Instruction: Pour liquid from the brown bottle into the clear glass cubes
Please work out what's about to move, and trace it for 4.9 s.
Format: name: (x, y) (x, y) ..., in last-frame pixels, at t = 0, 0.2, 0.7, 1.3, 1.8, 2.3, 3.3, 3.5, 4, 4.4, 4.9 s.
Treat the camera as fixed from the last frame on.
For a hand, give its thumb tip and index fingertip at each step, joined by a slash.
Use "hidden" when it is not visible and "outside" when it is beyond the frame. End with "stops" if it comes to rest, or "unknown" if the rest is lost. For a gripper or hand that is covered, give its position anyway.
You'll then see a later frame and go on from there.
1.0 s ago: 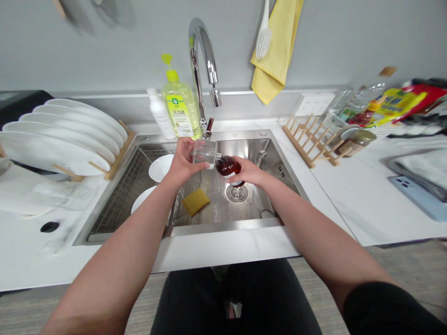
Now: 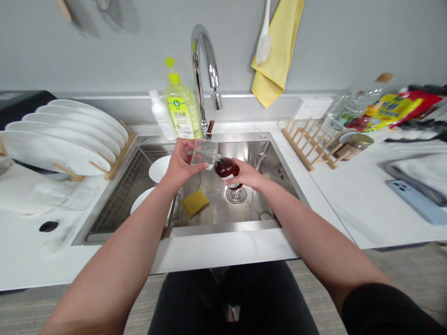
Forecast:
clear cube-shaped bottle: (205, 154) (204, 154) (204, 154) (205, 153) (205, 153) (207, 147) (214, 139) (217, 135) (222, 133) (223, 131) (228, 128)
left hand: (210, 168)/(192, 148) (210, 168)/(192, 149) (210, 167)/(195, 143) (209, 166)/(198, 141) (208, 166)/(198, 139) (209, 162)/(205, 132) (218, 154)/(217, 121) (221, 152)/(221, 118) (225, 151)/(228, 119) (221, 150)/(228, 116) (229, 148)/(230, 115)

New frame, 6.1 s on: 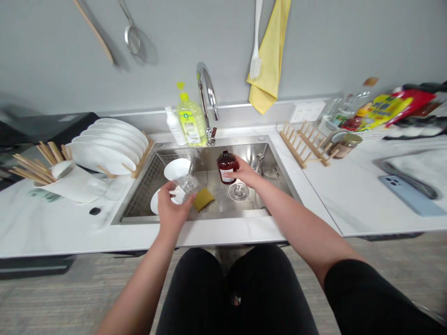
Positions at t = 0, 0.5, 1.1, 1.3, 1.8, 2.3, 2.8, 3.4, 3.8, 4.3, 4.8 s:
brown bottle with white label: (227, 167) (251, 173) (340, 183) stops
clear cube-shaped bottle: (185, 189) (195, 188) (196, 189) (196, 188) (203, 198) (216, 214) (218, 214) (221, 251) (228, 304) outside outside
translucent pump cap with tube: (100, 222) (100, 222) (100, 222) (100, 222) (100, 222) (100, 222) (97, 220) (160, 244) (189, 269) (206, 287) (205, 318)
left hand: (195, 192)/(178, 183) (200, 195)/(186, 180) (202, 195)/(188, 181) (202, 195)/(188, 181) (209, 207)/(199, 187) (214, 231)/(210, 201) (97, 228)/(83, 228) (121, 297)/(137, 265) outside/(176, 312) outside outside
right hand: (222, 177)/(222, 158) (243, 182)/(250, 163) (326, 184)/(337, 172) (328, 184)/(341, 172) (268, 220)/(269, 209) (214, 229)/(219, 203) (216, 230)/(221, 204) (212, 267)/(223, 234) (214, 319)/(221, 282) outside/(216, 318) outside

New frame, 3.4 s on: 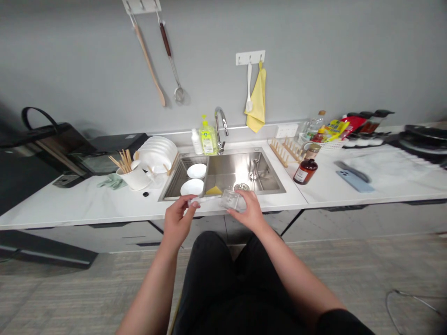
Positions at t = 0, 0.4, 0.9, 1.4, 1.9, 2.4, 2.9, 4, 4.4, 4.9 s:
clear cube-shaped bottle: (233, 201) (238, 209) (240, 217) (239, 220) (236, 222) (236, 222) (234, 223) (184, 205) (144, 201) (151, 192)
translucent pump cap with tube: (198, 201) (217, 207) (228, 212) (229, 217) (227, 217) (232, 216) (226, 218) (178, 204) (136, 202) (143, 195)
left hand: (195, 202)/(195, 198) (220, 209)/(218, 205) (228, 219)/(240, 204) (234, 226)/(236, 202) (224, 226)/(223, 200) (222, 222)/(219, 196) (236, 230)/(225, 199) (186, 213)/(175, 201) (149, 205)/(132, 203) (155, 198)/(139, 195)
right hand: (228, 210)/(233, 192) (231, 219)/(234, 196) (232, 227)/(233, 202) (232, 234)/(234, 207) (230, 240)/(234, 209) (232, 239)/(237, 208) (230, 244)/(233, 210) (239, 206)/(241, 198) (249, 197)/(254, 200) (251, 197)/(254, 199)

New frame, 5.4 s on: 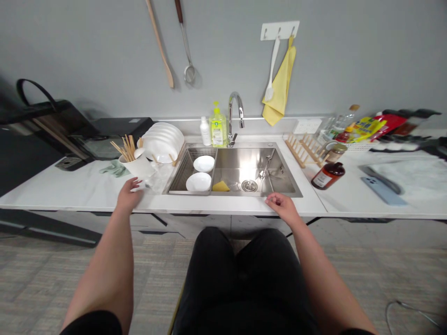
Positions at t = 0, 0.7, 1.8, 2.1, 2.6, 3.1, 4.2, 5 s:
brown bottle with white label: (328, 176) (328, 176) (328, 177) (322, 186) (268, 229) (264, 239) (262, 259) (185, 223)
black bottle cap: hidden (132, 206) (215, 191) (224, 190) (274, 219) (273, 249) (260, 258) (173, 209)
left hand: (142, 192)/(137, 182) (146, 202)/(143, 202) (222, 189)/(219, 187) (229, 191)/(222, 190) (267, 213)/(262, 208) (265, 231)/(265, 229) (267, 251)/(262, 232) (188, 217)/(176, 202)
right hand: (264, 201)/(267, 203) (265, 201)/(267, 204) (314, 177)/(329, 175) (306, 188)/(319, 181) (253, 241)/(261, 212) (246, 251)/(256, 221) (245, 271)/(251, 233) (236, 231)/(238, 209)

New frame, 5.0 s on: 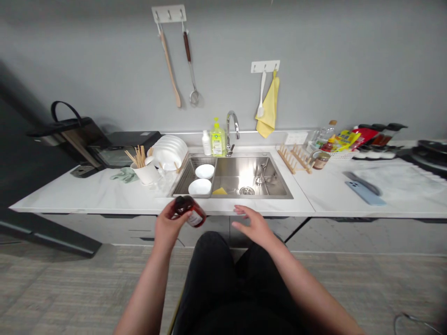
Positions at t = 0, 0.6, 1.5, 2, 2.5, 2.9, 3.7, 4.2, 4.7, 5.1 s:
brown bottle with white label: (190, 212) (143, 195) stops
clear cube-shaped bottle: (164, 184) (164, 184) (164, 184) (164, 184) (165, 182) (232, 205) (244, 224) (243, 223) (245, 224) (246, 226)
translucent pump cap with tube: (156, 184) (156, 184) (156, 184) (156, 184) (187, 194) (220, 204) (237, 220) (235, 218) (236, 220) (239, 222)
black bottle cap: (180, 203) (134, 189) stops
left hand: (192, 210)/(181, 199) (145, 194)/(125, 190) (204, 189)/(198, 200) (152, 189)/(143, 187) (162, 181)/(163, 180) (223, 204)/(223, 195) (241, 224)/(247, 208) (238, 222)/(237, 208) (238, 223)/(243, 208) (237, 227)/(248, 220)
right hand: (233, 223)/(235, 205) (271, 191)/(272, 193) (270, 194)/(279, 202) (271, 194)/(279, 202) (272, 194)/(278, 202) (246, 217)/(245, 197) (237, 237)/(242, 215) (236, 238)/(242, 217) (239, 238)/(243, 216) (240, 238)/(244, 216)

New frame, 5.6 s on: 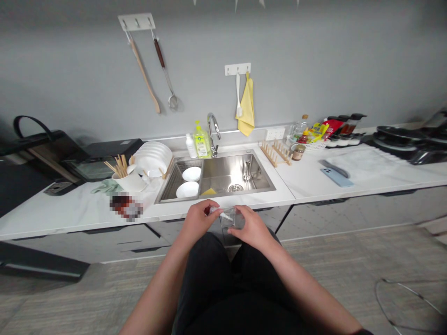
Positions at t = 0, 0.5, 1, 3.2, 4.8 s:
brown bottle with white label: (126, 207) (126, 207) (126, 207) hidden (224, 236)
clear cube-shaped bottle: (233, 219) (236, 218) (234, 218) (251, 197) (251, 195)
black bottle cap: (115, 200) (115, 200) (115, 200) hidden (225, 224)
left hand: (221, 210)/(218, 209) (217, 210)/(216, 207) (214, 219)/(217, 212) unknown
right hand: (230, 230)/(231, 210) (231, 229)/(234, 210) (231, 228)/(234, 209) (250, 203)/(255, 192) (223, 226)/(224, 223)

